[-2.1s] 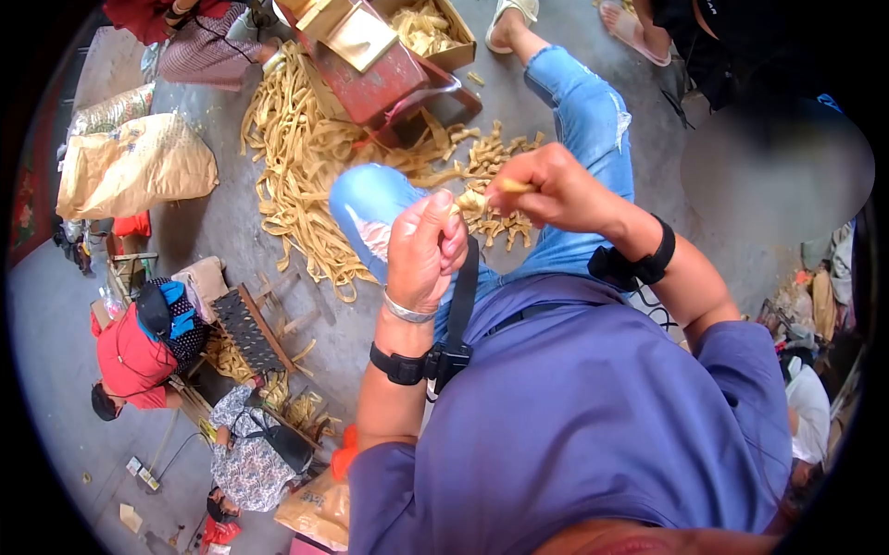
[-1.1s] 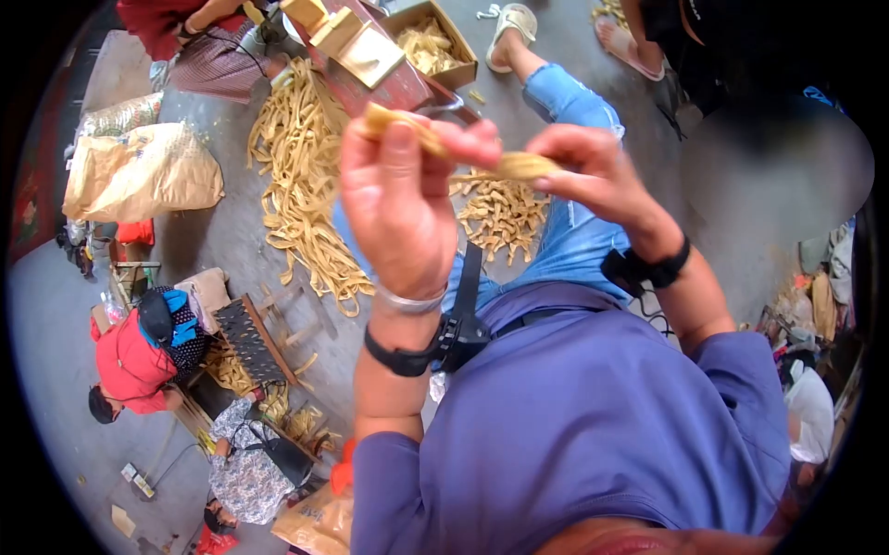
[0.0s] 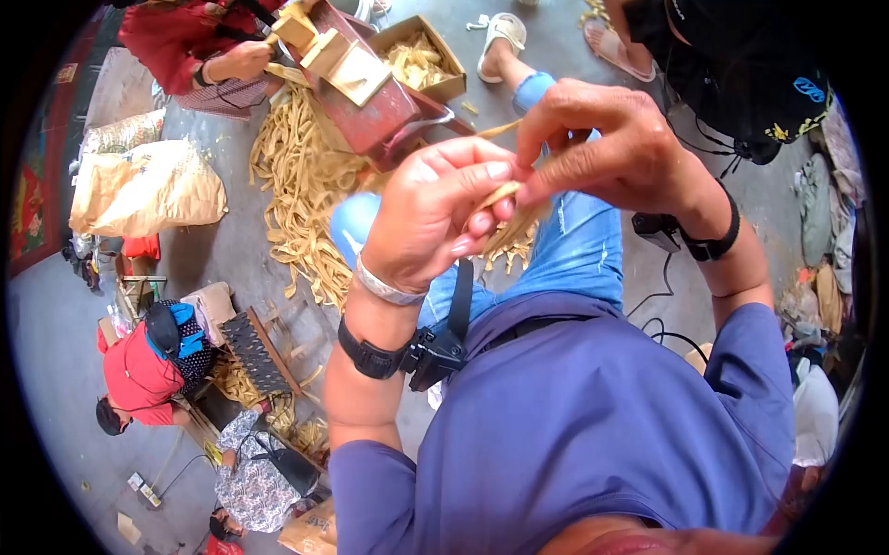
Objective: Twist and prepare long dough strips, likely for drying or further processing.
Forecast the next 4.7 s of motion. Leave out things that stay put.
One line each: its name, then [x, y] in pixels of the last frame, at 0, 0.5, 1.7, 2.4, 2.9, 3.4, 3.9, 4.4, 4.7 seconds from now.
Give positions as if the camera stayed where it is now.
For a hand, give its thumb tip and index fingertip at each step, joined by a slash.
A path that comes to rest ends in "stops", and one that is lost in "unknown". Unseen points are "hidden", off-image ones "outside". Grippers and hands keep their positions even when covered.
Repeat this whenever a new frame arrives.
long yellow dough strip: [511, 205] [536, 210] [495, 188] [483, 186] [530, 150] [602, 189] [551, 203] [526, 200] [515, 219]
left hand: [494, 164]/[517, 159] [515, 202]/[532, 179] [484, 175]/[448, 148] [482, 190]/[455, 159] [510, 142]/[499, 131] [576, 170]/[550, 126] [544, 212]/[549, 172] [532, 215]/[526, 175] [497, 210]/[495, 197]
right hand: [548, 181]/[531, 186] [576, 215]/[569, 212] [518, 203]/[510, 199] [498, 200]/[493, 172] [556, 176]/[542, 163] [617, 228]/[610, 220] [545, 197]/[556, 182] [519, 193]/[527, 183] [510, 223]/[514, 209]

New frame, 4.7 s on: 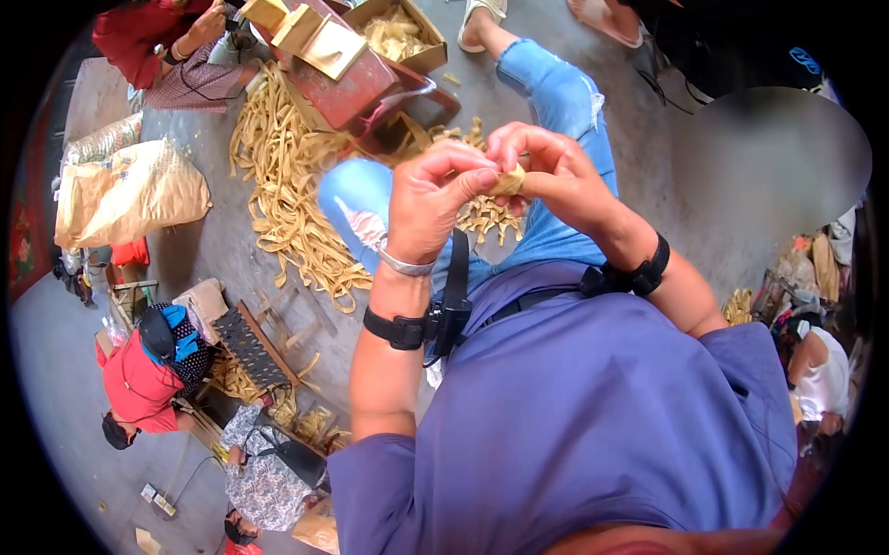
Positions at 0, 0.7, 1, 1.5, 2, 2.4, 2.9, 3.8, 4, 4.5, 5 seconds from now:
long yellow dough strip: [508, 180] [459, 148] [435, 113] [335, 60] [330, 35] [379, 39] [526, 75] [446, 136] [420, 159] [420, 142] [368, 90]
left hand: [489, 172]/[486, 158] [346, 132]/[343, 126] [410, 120]/[412, 114] [314, 73]/[313, 76] [303, 53]/[306, 53] [374, 54]/[412, 55] [486, 90]/[496, 56] [401, 159]/[396, 154] [432, 162]/[395, 126] [407, 151]/[394, 148] [360, 102]/[364, 96]
right hand: [504, 183]/[507, 169] [506, 160]/[499, 157] [449, 118]/[442, 104] [355, 45]/[352, 40] [332, 20]/[339, 15] [383, 31]/[376, 33] [544, 32]/[528, 36] [489, 139]/[473, 127] [456, 152]/[446, 142] [460, 118]/[448, 110] [384, 86]/[382, 78]

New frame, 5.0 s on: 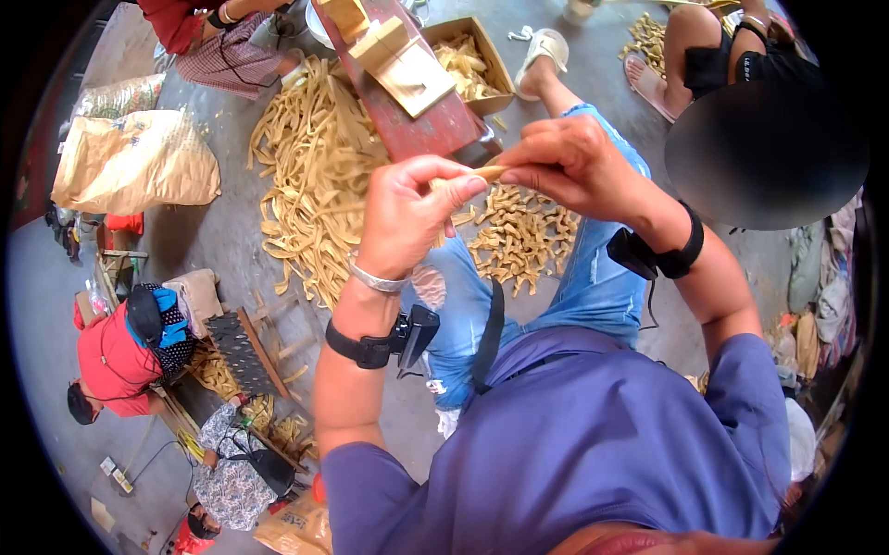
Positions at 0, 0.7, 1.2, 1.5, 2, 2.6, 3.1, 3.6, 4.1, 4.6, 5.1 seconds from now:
long yellow dough strip: [489, 173] [429, 53] [533, 134] [672, 236] [688, 299] [590, 282] [548, 289] [470, 144] [437, 44] [550, 166] [727, 306]
left hand: [477, 184]/[476, 173] [389, 76]/[395, 85] [520, 125]/[543, 133] [662, 212]/[658, 184] [668, 275]/[693, 271] [590, 290]/[577, 278] [577, 300]/[554, 250] [458, 151]/[454, 153] [389, 72]/[399, 79] [529, 137]/[552, 140] [705, 344]/[705, 326]
right hand: [512, 179]/[510, 168] [435, 44]/[436, 42] [562, 144]/[538, 138] [717, 216]/[703, 193] [689, 272]/[673, 268] [609, 285]/[587, 268] [577, 286]/[585, 275] [499, 134]/[487, 128] [445, 36]/[446, 36] [576, 175]/[559, 167] [734, 296]/[724, 268]

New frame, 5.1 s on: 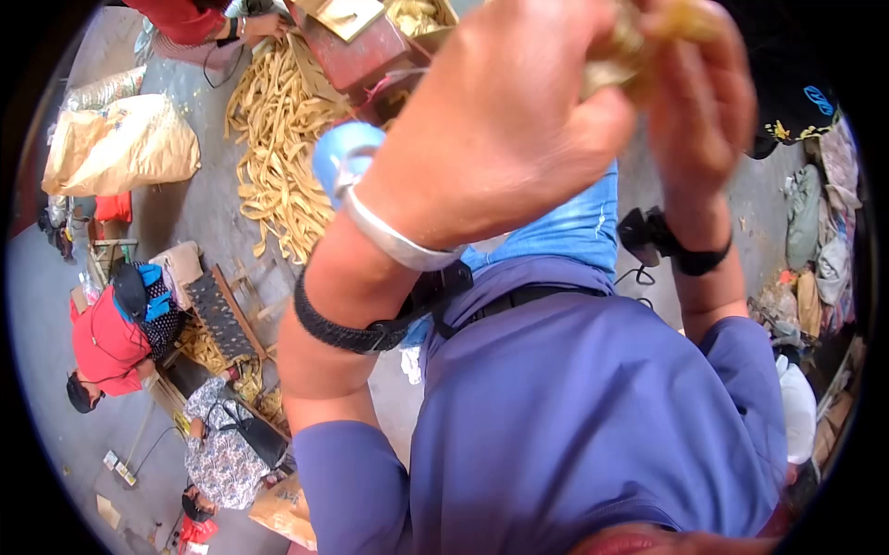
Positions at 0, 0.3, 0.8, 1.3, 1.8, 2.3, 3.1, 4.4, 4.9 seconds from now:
long yellow dough strip: [632, 49] [520, 107] [499, 125] [494, 147] [446, 113] [405, 57] outside [521, 100] [461, 103]
left hand: [623, 100]/[618, 85] [497, 97]/[502, 76] [479, 109]/[469, 105] [483, 131]/[476, 123] [402, 104]/[385, 91] [385, 65]/[386, 66] [359, 24]/[385, 37] [534, 123]/[522, 106] [430, 98]/[432, 109]
right hand: [636, 35]/[606, 12] [522, 92]/[515, 92] [503, 115]/[503, 109] [506, 134]/[484, 118] [495, 132]/[494, 124] [436, 45]/[434, 41] outside [543, 102]/[526, 98] [511, 109]/[502, 101]

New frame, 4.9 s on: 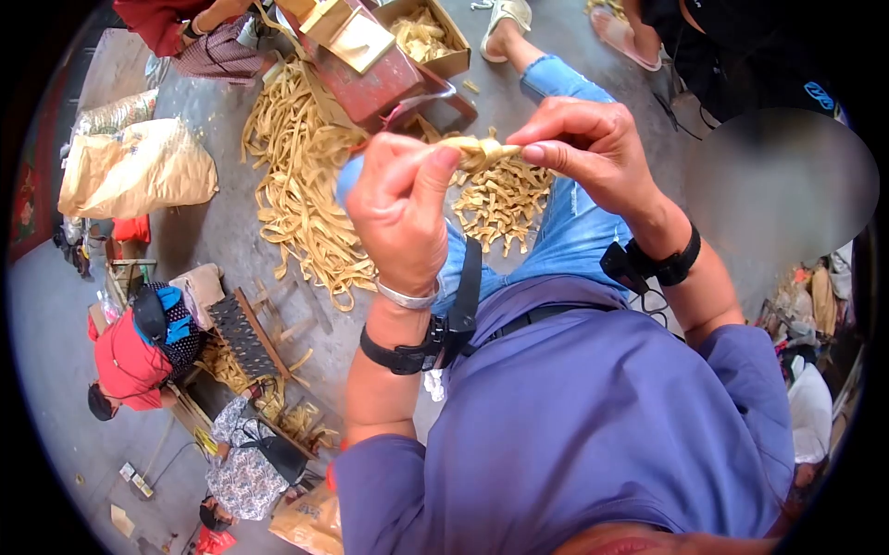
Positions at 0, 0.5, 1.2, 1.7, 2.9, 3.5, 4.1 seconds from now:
long yellow dough strip: [479, 150] [470, 146] [352, 30] [386, 16] [537, 156] [529, 157] [514, 172]
left hand: [450, 147]/[452, 156] [332, 129]/[337, 110] [343, 34]/[346, 38] [395, 62]/[427, 74] [502, 140]/[486, 142] [513, 173]/[506, 174] [511, 188]/[498, 154]
right hand: [526, 153]/[518, 145] [514, 132]/[508, 127] [364, 20]/[360, 14] [392, 5]/[384, 9] [557, 172]/[536, 155] [533, 156]/[525, 154] [528, 158]/[511, 169]

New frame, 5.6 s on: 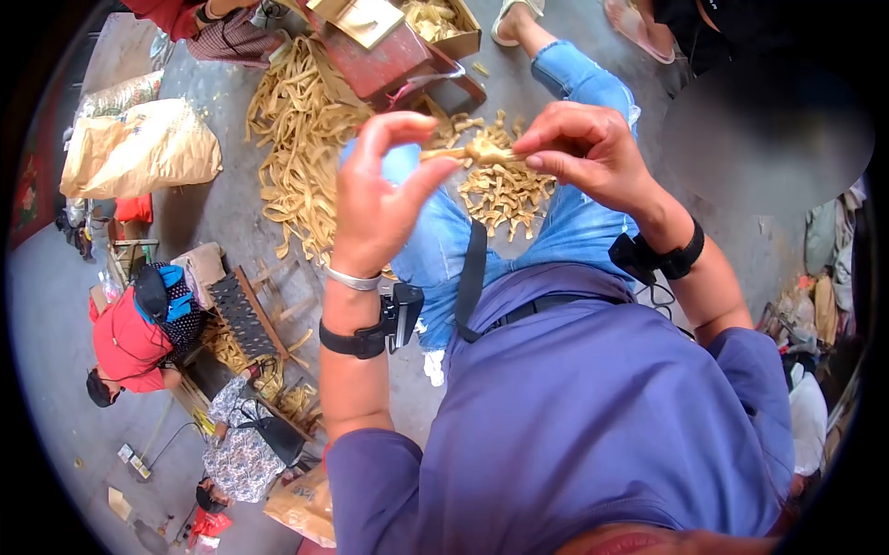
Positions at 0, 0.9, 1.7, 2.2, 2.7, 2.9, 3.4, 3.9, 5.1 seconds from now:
long yellow dough strip: [486, 153] outside [510, 51] [543, 106] [520, 118] [519, 138] [472, 113] [433, 77] [502, 54]
left hand: [451, 154]/[426, 131] [339, 10]/[349, 16] [520, 61]/[528, 58] [518, 90]/[517, 75] [519, 131]/[517, 115] [513, 129]/[502, 133] [403, 93]/[408, 101] [413, 86]/[419, 95] [474, 47]/[489, 50]
right hand: [532, 168]/[524, 152] outside [548, 43]/[536, 39] [554, 86]/[536, 92] [537, 117]/[536, 108] [531, 127]/[530, 107] [539, 130]/[527, 117] [459, 69]/[461, 62] [513, 62]/[505, 55]

